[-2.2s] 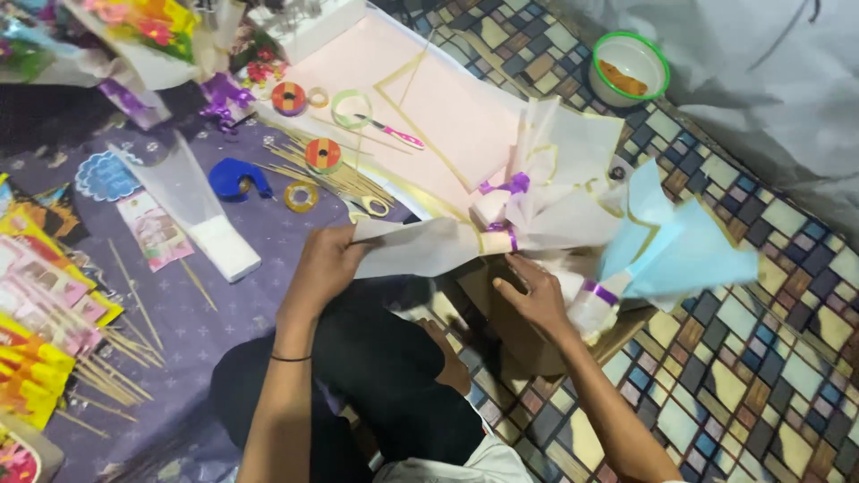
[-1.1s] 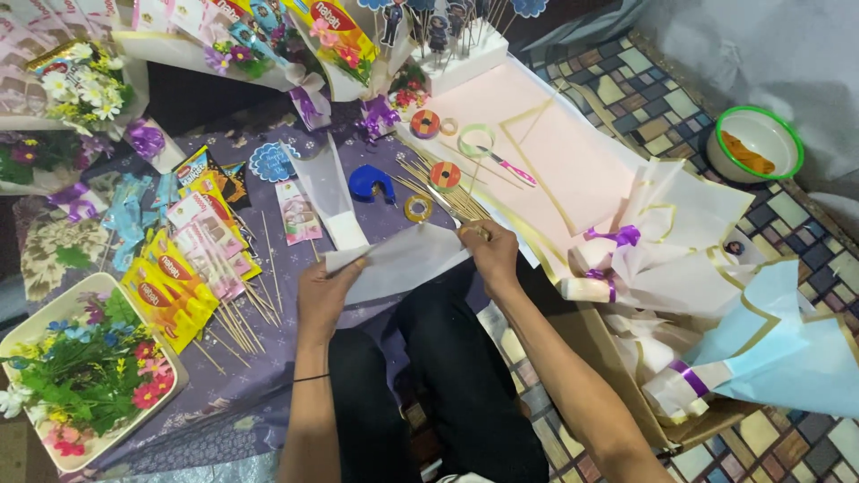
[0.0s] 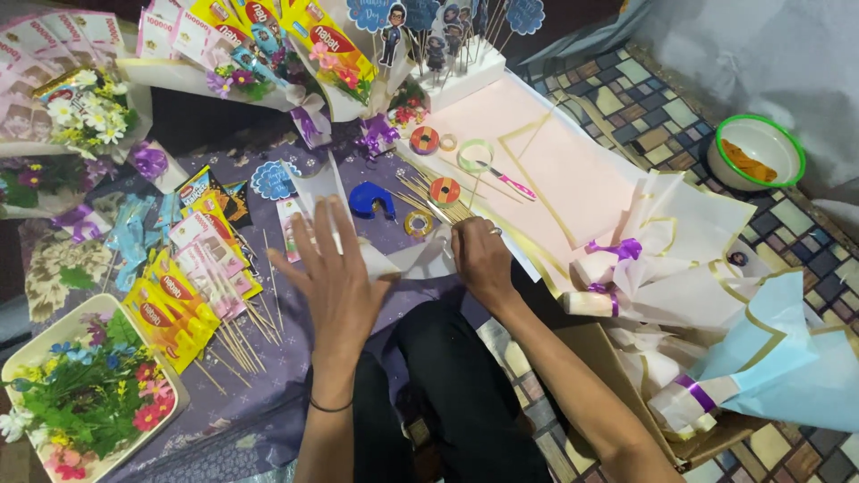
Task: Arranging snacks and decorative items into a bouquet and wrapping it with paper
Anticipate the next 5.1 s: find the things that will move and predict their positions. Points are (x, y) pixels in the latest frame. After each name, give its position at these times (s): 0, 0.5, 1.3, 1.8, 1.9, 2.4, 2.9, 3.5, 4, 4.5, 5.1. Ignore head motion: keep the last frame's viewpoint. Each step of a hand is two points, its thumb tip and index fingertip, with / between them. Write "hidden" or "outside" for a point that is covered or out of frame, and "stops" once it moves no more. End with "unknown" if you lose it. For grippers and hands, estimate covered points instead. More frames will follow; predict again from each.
translucent white wrapping sheet: (413, 260) (414, 258) (393, 271) (402, 278) (403, 276) (392, 248) (384, 258) (379, 275) (399, 296) (393, 334) (406, 332)
small purple ribbon scrap: hidden hidden (409, 254) (408, 255) (412, 250) (432, 245) (411, 262) (412, 255) (412, 257) (401, 286) (444, 280)
left hand: (391, 277)/(337, 200) (397, 296)/(351, 222) (412, 273)/(400, 248) (399, 280)/(405, 267) (397, 280)/(402, 264) (394, 289)/(387, 286) (403, 284)/(395, 307) (395, 284)/(384, 314) (372, 274)/(343, 254) (394, 283)/(391, 284) (422, 263)/(411, 262)
right hand: (455, 227)/(457, 231) (456, 227)/(457, 229) (426, 277)/(421, 264) (417, 271)/(421, 272) (418, 270)/(422, 269) (426, 259)/(435, 261) (414, 280)/(423, 284) (420, 257)/(422, 256) (422, 247)/(422, 244) (417, 277)/(410, 268) (429, 271)/(426, 275)

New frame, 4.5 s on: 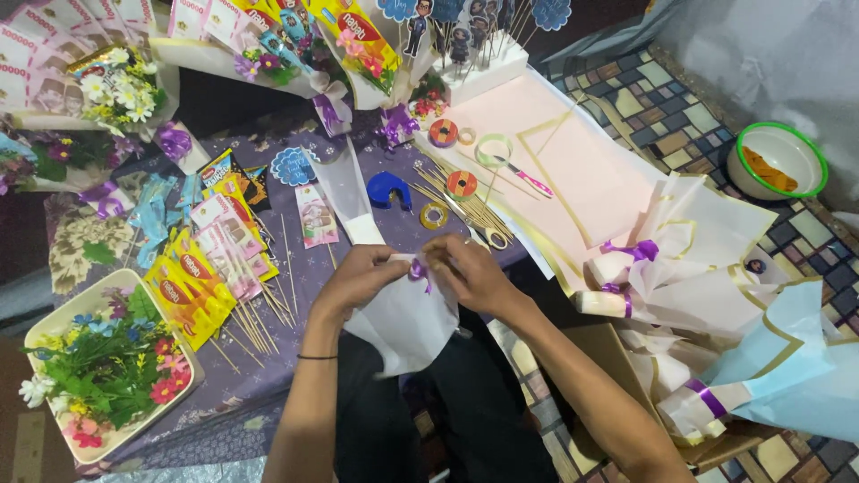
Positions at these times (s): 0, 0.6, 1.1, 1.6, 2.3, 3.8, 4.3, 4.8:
translucent white wrapping sheet: (407, 318) (419, 317) (464, 301) (448, 284) (412, 333) (403, 348) stops
small purple ribbon scrap: (417, 271) (460, 267) (494, 264) (475, 257) (446, 248) (435, 290) (438, 298) (444, 297)
left hand: (410, 268)/(406, 269) (438, 249)/(426, 248) (470, 234)/(476, 218) (457, 271)/(460, 265) (406, 302)/(412, 290) (417, 293)/(423, 290) (418, 297)/(424, 299) (421, 301)/(427, 300)
right hand: (434, 263)/(427, 253) (446, 258)/(443, 261) (495, 258)/(494, 258) (501, 225)/(503, 213) (440, 258)/(438, 257) (433, 290)/(431, 289) (438, 288)/(437, 293) (440, 297)/(443, 297)

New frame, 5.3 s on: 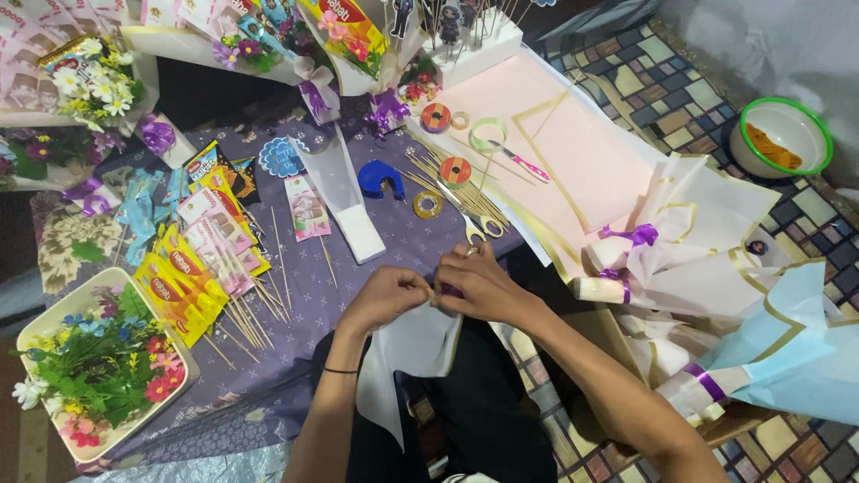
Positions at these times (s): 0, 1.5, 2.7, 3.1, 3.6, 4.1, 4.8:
translucent white wrapping sheet: (400, 349) (398, 335) (389, 339) stops
small purple ribbon scrap: (451, 290) (480, 284) (448, 259) (445, 249) (437, 251) (453, 253) hidden
left hand: (425, 300)/(428, 298) (397, 274)/(399, 270) (395, 278)/(398, 275) (384, 270)/(386, 266) (378, 272)/(376, 263) stops
right hand: (434, 301)/(446, 292) (454, 303)/(461, 295) (440, 241)/(444, 250) (455, 217)/(447, 237) (448, 239)/(444, 237) (448, 242)/(457, 252) (460, 246)/(466, 247)

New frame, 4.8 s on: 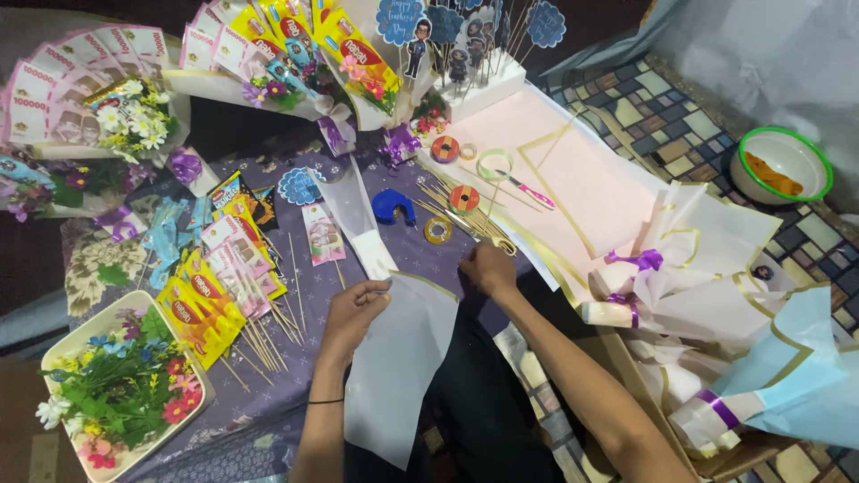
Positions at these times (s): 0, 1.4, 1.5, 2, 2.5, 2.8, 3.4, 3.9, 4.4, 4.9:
translucent white wrapping sheet: (399, 360) (407, 371) (409, 370) (412, 370) (409, 370) (406, 367) (398, 376) (415, 358) (414, 326) (377, 249)
small purple ribbon scrap: hidden (455, 272) (456, 273) (455, 279) (436, 275) (457, 270) (451, 260) (451, 260) hidden hidden
left hand: (387, 300)/(386, 290) (429, 296)/(424, 284) (434, 295)/(429, 287) (432, 293)/(433, 290) (413, 285)/(414, 287) (382, 290)/(386, 293) (384, 320)/(372, 311) (391, 334)/(383, 301) (371, 342)/(369, 314) (324, 260)/(308, 256)
right hand: (464, 269)/(470, 270) (437, 282)/(451, 266) (437, 283)/(449, 268) (438, 287)/(447, 275) (447, 276)/(447, 266) (456, 263)/(456, 257) (435, 283)/(436, 271) (463, 292)/(459, 279) (482, 272)/(480, 265) (448, 232)/(446, 228)

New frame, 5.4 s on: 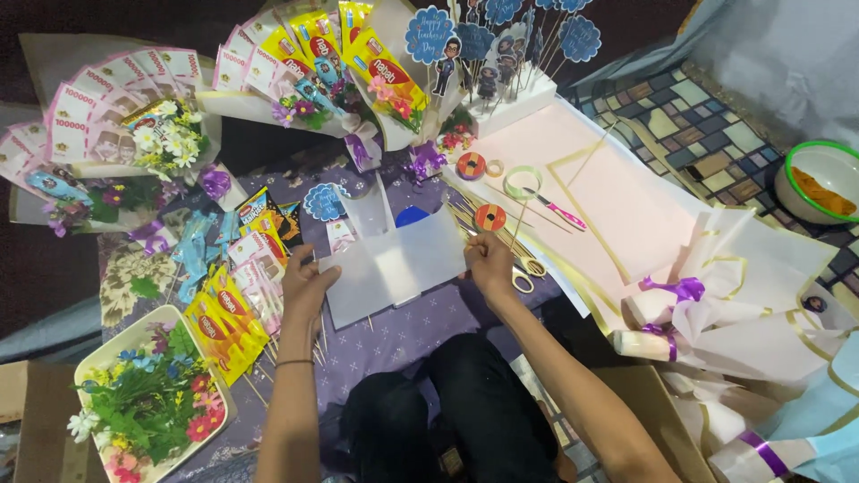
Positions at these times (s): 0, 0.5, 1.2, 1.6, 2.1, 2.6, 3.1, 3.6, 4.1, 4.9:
translucent white wrapping sheet: (396, 266) (413, 317) (458, 377) (471, 382) (470, 384) (471, 410) (476, 412) (492, 394) (493, 380) (475, 389)
left hand: (336, 268)/(308, 249) (338, 314)/(297, 284) (423, 348)/(376, 277) (429, 343)/(410, 296) (422, 331)/(426, 328) (429, 338)/(433, 336) (433, 346)/(437, 338) (441, 339)/(430, 316) (448, 345)/(436, 315) (442, 338)/(440, 327)
right hand: (468, 252)/(465, 244) (503, 313)/(504, 301) (419, 315)/(409, 315) (418, 329)/(417, 325) (424, 326)/(423, 321) (433, 320)/(435, 312) (446, 318)/(431, 307) (459, 319)/(449, 308) (450, 326)/(440, 311) (452, 319)/(441, 306)

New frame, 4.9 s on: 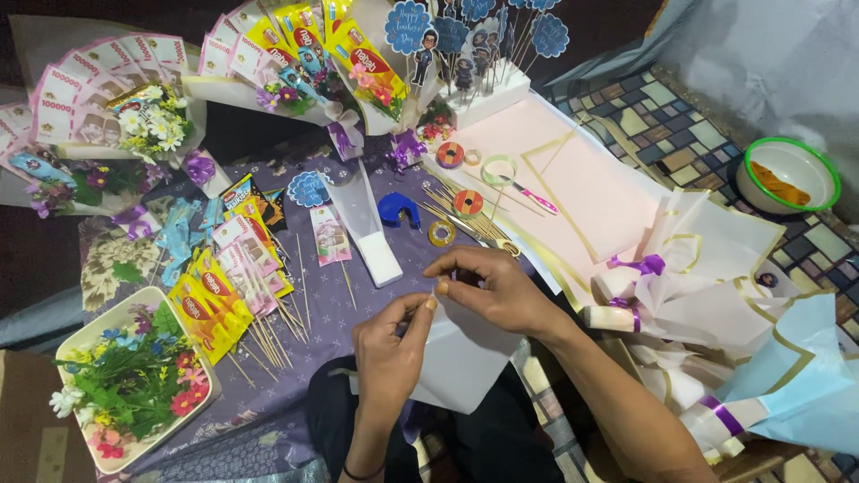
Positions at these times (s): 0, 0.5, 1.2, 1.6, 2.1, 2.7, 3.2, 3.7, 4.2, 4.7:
translucent white wrapping sheet: (460, 354) (419, 346) (377, 325) (388, 311) (416, 269) (453, 276) (459, 278) (457, 291) (448, 288) (445, 318)
left hand: (429, 308)/(428, 299) (381, 303)/(377, 290) (319, 290)/(316, 281) (333, 269)/(325, 266) (363, 257)/(360, 252) (425, 293)/(406, 255) (408, 276)/(413, 264) (430, 280)/(434, 273) (437, 281)/(442, 271) (441, 285)/(444, 286)
right hand: (439, 289)/(429, 278) (479, 241)/(468, 217) (482, 276)/(483, 274) (466, 295)/(470, 285) (482, 255)/(463, 253) (470, 261)/(473, 270) (471, 266)/(486, 251) (440, 280)/(442, 278) (443, 286)/(446, 285) (459, 287)/(454, 286)

